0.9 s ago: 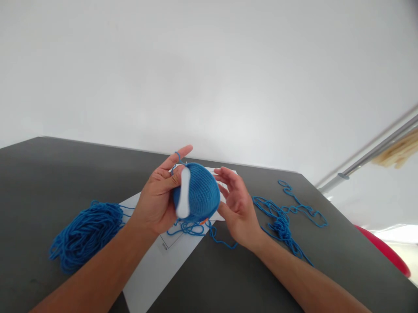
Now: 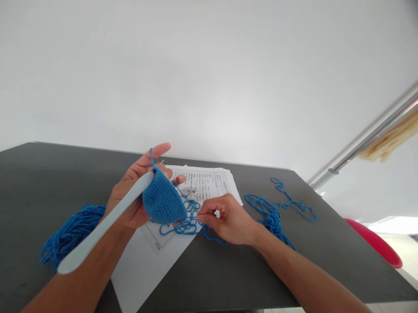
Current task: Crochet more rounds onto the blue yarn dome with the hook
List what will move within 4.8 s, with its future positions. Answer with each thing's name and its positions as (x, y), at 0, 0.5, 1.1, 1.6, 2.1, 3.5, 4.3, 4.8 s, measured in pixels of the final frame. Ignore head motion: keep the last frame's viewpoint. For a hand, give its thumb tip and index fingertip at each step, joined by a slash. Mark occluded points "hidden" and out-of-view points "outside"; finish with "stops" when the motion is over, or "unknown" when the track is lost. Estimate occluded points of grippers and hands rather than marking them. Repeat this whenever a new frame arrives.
blue crocheted dome: (163, 200) (180, 195) (191, 208) (185, 213) (186, 206) (183, 209) (186, 203) (179, 207)
pale grey crochet hook: (116, 213) (196, 196) (215, 211) (208, 213) (211, 201) (220, 189) (210, 207) (198, 207)
left hand: (166, 169)/(168, 147) (186, 177)/(180, 158) (202, 184)/(195, 166) (196, 186)/(194, 167) (195, 181)/(185, 162) (192, 188)/(193, 167) (191, 184)/(186, 163) (191, 185)/(188, 161)
right hand: (196, 217)/(202, 227) (209, 206)/(202, 207) (207, 207)/(195, 189) (205, 216)/(191, 197) (212, 207)/(199, 194) (220, 182)/(216, 186) (205, 208)/(194, 189) (200, 220)/(183, 204)

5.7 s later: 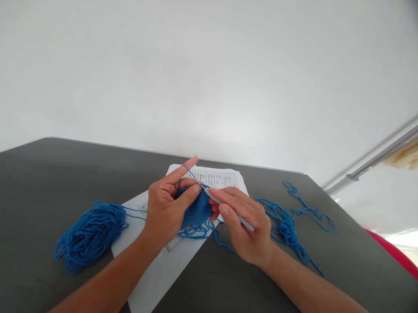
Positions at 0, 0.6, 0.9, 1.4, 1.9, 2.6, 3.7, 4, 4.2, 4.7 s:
blue crocheted dome: (195, 207) (188, 215) (192, 210) (191, 209) (189, 215) (186, 217) (202, 214) stops
pale grey crochet hook: (226, 206) (211, 210) (230, 206) (235, 198) (240, 200) (240, 202) (227, 193) (233, 193) (234, 193) (239, 194)
left hand: (205, 184)/(195, 157) (203, 192)/(206, 166) (203, 186)/(201, 165) (206, 189)/(208, 173) (206, 196)/(211, 183) (206, 200)/(210, 192) (215, 193)/(211, 198) (215, 192)/(212, 178) (216, 193)/(211, 173) (216, 194)/(210, 173)
right hand: (221, 209)/(209, 191) (210, 227)/(196, 213) (224, 210)/(215, 195) (235, 206)/(225, 194) (237, 204)/(228, 196) (237, 208)/(227, 199) (229, 191)/(220, 188) (226, 188)/(224, 187) (227, 190)/(225, 186) (231, 192)/(229, 189)

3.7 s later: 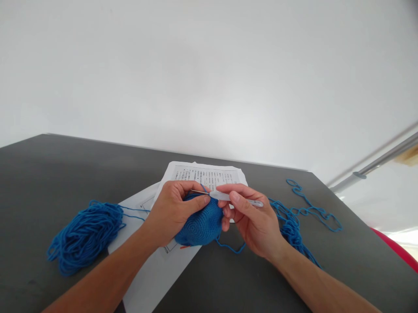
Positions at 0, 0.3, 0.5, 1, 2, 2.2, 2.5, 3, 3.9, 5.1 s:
blue crocheted dome: (199, 221) (203, 219) (203, 219) (203, 221) (206, 217) (206, 216) (205, 216) (205, 214) (204, 212) (199, 215)
pale grey crochet hook: (229, 197) (235, 197) (236, 197) (242, 199) (244, 198) (243, 198) (242, 196) (242, 196) (241, 195) (246, 199)
left hand: (215, 195)/(210, 201) (214, 195)/(211, 178) (215, 196)/(210, 172) (215, 197)/(210, 172) (215, 197)/(209, 171) (215, 197)/(209, 170) (216, 197)/(209, 169) (218, 201)/(208, 167) (213, 198)/(207, 166) (207, 200)/(205, 167)
right hand: (230, 195)/(220, 190) (227, 192)/(225, 189) (228, 193)/(226, 189) (232, 196)/(230, 192) (239, 192)/(236, 190) (239, 193)/(236, 189) (239, 191)/(237, 189) (239, 191)/(237, 188) (238, 191)/(237, 187) (242, 204)/(239, 197)

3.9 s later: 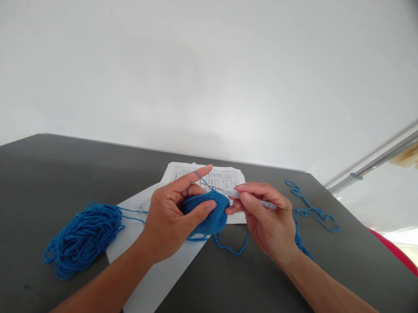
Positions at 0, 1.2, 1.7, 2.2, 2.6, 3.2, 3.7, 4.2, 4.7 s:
blue crocheted dome: (206, 214) (201, 218) (199, 213) (199, 210) (200, 203) (204, 209) (204, 210) (203, 210) (199, 210)
pale grey crochet hook: (244, 197) (249, 202) (251, 204) (249, 207) (248, 212) (241, 205) (241, 204) (237, 212) (230, 213)
left hand: (215, 200)/(209, 168) (209, 202)/(207, 169) (203, 199)/(203, 167) (204, 197)/(209, 168) (206, 194)/(211, 197) (214, 194)/(207, 168) (215, 195)/(209, 169) (215, 193)/(208, 170) (214, 188)/(207, 168)
right hand: (241, 194)/(240, 189) (245, 206)/(242, 199) (246, 210)/(242, 203) (243, 212)/(236, 204) (247, 214)/(229, 212) (229, 212)/(228, 202) (234, 209)/(232, 197) (226, 213)/(221, 202) (224, 216)/(219, 198)

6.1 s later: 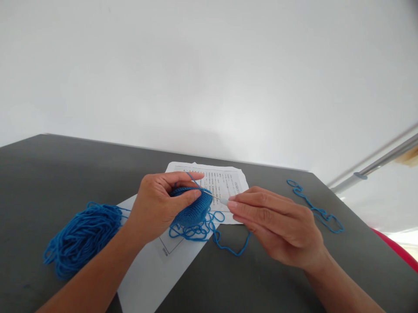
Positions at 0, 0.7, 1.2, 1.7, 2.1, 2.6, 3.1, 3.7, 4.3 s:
blue crocheted dome: (192, 207) (200, 206) (195, 213) (192, 217) (187, 218) (184, 224) (183, 227) (200, 221) (199, 219)
pale grey crochet hook: (243, 213) (236, 206) (231, 214) (246, 208) (247, 210) (249, 212) (251, 209) (238, 197) (239, 199)
left hand: (203, 189)/(203, 180) (211, 189)/(212, 178) (212, 189)/(207, 169) (209, 195)/(206, 183) (208, 197)/(207, 193) (206, 206)/(205, 202) (205, 209)/(205, 204) (218, 204)/(213, 201) (218, 205)/(213, 187)
right hand: (243, 217)/(225, 208) (229, 201)/(223, 193) (225, 220)/(217, 200) (240, 212)/(233, 200) (247, 217)/(232, 209) (247, 218)/(236, 208) (246, 215)/(239, 205) (237, 195)/(230, 190) (237, 198)/(231, 192)

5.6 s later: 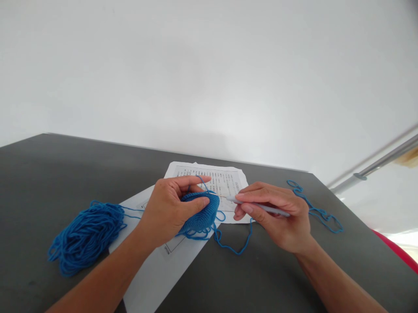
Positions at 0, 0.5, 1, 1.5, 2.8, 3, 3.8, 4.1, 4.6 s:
blue crocheted dome: (199, 213) (199, 203) (209, 213) (222, 189) (200, 195) (196, 193) (202, 193) (210, 194) (207, 197)
pale grey crochet hook: (254, 205) (254, 210) (247, 216) (261, 199) (241, 200) (240, 201) (254, 190) (247, 194) (242, 207)
left hand: (212, 197)/(211, 179) (208, 193)/(209, 189) (223, 198)/(220, 177) (246, 168)/(229, 148) (220, 175)/(212, 152) (214, 173)/(208, 153) (215, 178)/(218, 171) (223, 178)/(215, 157) (225, 176)/(218, 154)
right hand: (243, 206)/(234, 199) (239, 207)/(232, 202) (236, 214)/(229, 207) (250, 200)/(247, 184) (242, 212)/(228, 192) (247, 214)/(225, 193) (249, 184)/(238, 182) (239, 187)/(232, 180) (234, 213)/(229, 191)

